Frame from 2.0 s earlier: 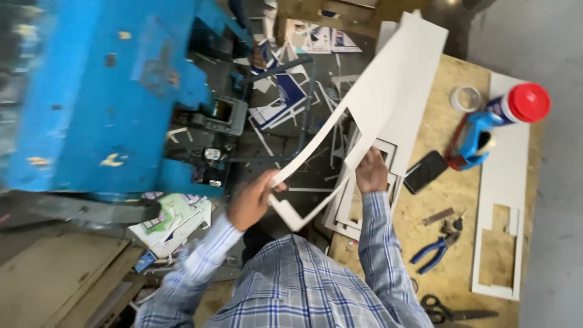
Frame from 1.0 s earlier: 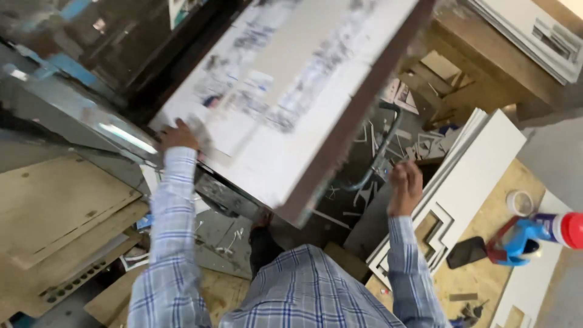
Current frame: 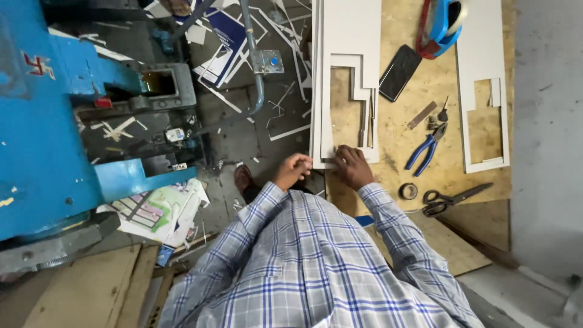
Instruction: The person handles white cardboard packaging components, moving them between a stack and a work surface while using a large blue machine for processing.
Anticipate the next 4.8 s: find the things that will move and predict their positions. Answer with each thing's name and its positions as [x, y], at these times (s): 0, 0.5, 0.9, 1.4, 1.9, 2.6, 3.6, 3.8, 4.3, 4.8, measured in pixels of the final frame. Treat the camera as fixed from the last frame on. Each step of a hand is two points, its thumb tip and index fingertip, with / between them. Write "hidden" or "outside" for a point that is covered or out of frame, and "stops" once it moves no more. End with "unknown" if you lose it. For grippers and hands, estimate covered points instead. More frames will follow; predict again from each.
white die-cut cardboard panel: [353, 46] [352, 64] [367, 76] [357, 56] [346, 26] outside [57, 43] hidden hidden hidden
white die-cut cardboard panel: hidden hidden hidden hidden hidden [316, 30] [316, 30] [316, 30] [332, 33] [299, 9]
left hand: [307, 164]/[310, 162] [305, 156]/[306, 154] [298, 163]/[300, 162] [299, 158]/[300, 157] [293, 148]/[296, 145] [174, 178]/[167, 165] [34, 171]/[14, 173] outside [292, 151]/[298, 144] [219, 138]/[219, 122]
right hand: [335, 170]/[333, 158] [336, 163]/[339, 147] [354, 157]/[355, 151] [338, 166]/[337, 159] [325, 146]/[325, 138] [299, 25]/[289, 33] [291, 109]/[293, 104] [309, 168]/[308, 154] [319, 153]/[315, 148] [330, 43]/[324, 39]

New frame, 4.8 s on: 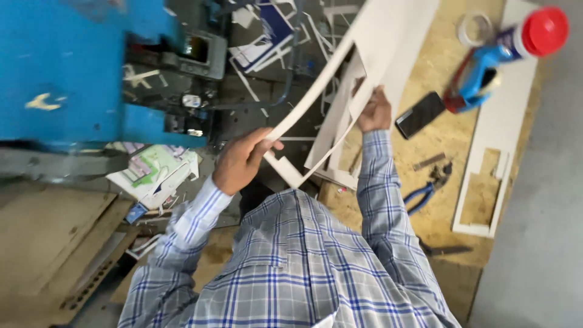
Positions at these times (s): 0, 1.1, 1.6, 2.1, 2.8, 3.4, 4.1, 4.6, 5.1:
white die-cut cardboard panel: [369, 55] [117, 12] hidden hidden hidden hidden hidden hidden hidden
white die-cut cardboard panel: hidden [357, 77] [386, 92] [380, 71] outside [110, 7] hidden hidden hidden
white die-cut cardboard panel: hidden hidden hidden hidden [351, 71] [351, 71] [388, 78] [381, 66] outside
left hand: [268, 143]/[274, 129] [52, 114]/[36, 112] [161, 121]/[168, 120] [307, 152]/[311, 145] [72, 157]/[72, 141] [54, 108]/[36, 106] [248, 141]/[253, 135] [317, 153]/[317, 143] [117, 154]/[110, 144]
right hand: [380, 91]/[374, 85] [304, 105]/[307, 92] [337, 189]/[337, 183] [375, 135]/[386, 127] outside [275, 34]/[283, 8] [336, 192]/[336, 182] [369, 141]/[380, 130] [317, 20]/outside

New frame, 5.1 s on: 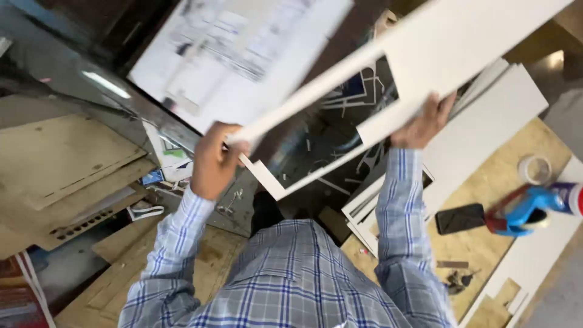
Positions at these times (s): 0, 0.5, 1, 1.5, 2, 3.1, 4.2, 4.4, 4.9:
white die-cut cardboard panel: [410, 73] [269, 14] hidden hidden hidden hidden hidden hidden hidden
white die-cut cardboard panel: [455, 155] [455, 155] [458, 169] [449, 167] [445, 147] hidden hidden hidden hidden
white die-cut cardboard panel: hidden hidden hidden hidden [452, 163] [452, 163] [436, 135] [417, 91] outside
left hand: [243, 141]/[240, 131] [183, 82]/[175, 77] [208, 91]/[210, 83] [362, 210]/[362, 208] [337, 186]/[342, 174] [127, 47]/[105, 27] [337, 169]/[349, 157] [272, 150]/[283, 136] [205, 71]/[202, 59]
right hand: [436, 103]/[467, 85] [371, 95]/[381, 81] [362, 227]/[365, 223] [371, 230]/[379, 223] [432, 164]/[434, 155] [360, 221]/[372, 211] [432, 164]/[437, 153] [427, 119]/[448, 112] [371, 24]/[389, 15]

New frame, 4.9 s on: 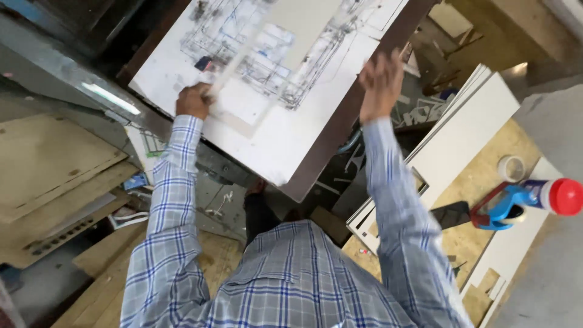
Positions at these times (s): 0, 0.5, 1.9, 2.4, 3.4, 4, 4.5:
white die-cut cardboard panel: [442, 159] [442, 159] [425, 183] [419, 184] [433, 179] [417, 96] [292, 45]
left hand: [211, 98]/[208, 86] [163, 73]/[148, 53] [363, 230]/[349, 219] [355, 214]/[355, 219] [367, 212]/[370, 213] [287, 159]/[294, 156] [216, 109]/[204, 101]
right hand: [381, 65]/[397, 56] [354, 252]/[367, 241] [396, 259]/[420, 265] [363, 253]/[389, 246] [408, 239]/[419, 235] [437, 131]/[449, 117] [394, 144]/[401, 135]

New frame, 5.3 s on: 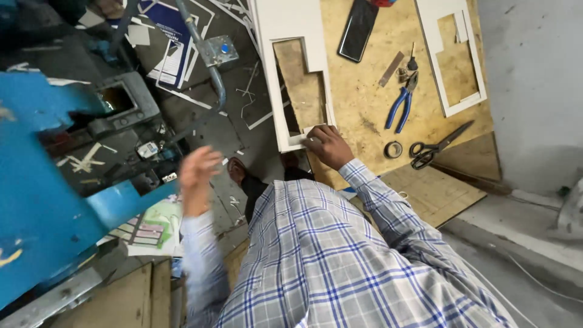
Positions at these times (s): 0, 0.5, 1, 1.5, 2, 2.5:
white die-cut cardboard panel: [291, 27] [259, 7] outside outside hidden hidden
white die-cut cardboard panel: hidden [291, 0] [291, 0] [291, 0] [291, 0] [274, 12]
left hand: [196, 166]/[203, 151] [222, 137]/[225, 126] [99, 234]/[81, 214] [37, 197]/[32, 190] outside [229, 142]/[236, 131]
right hand: [308, 148]/[303, 141] [307, 79]/[308, 65] [218, 30]/[218, 3] outside [284, 141]/[281, 124] [289, 139]/[288, 130]

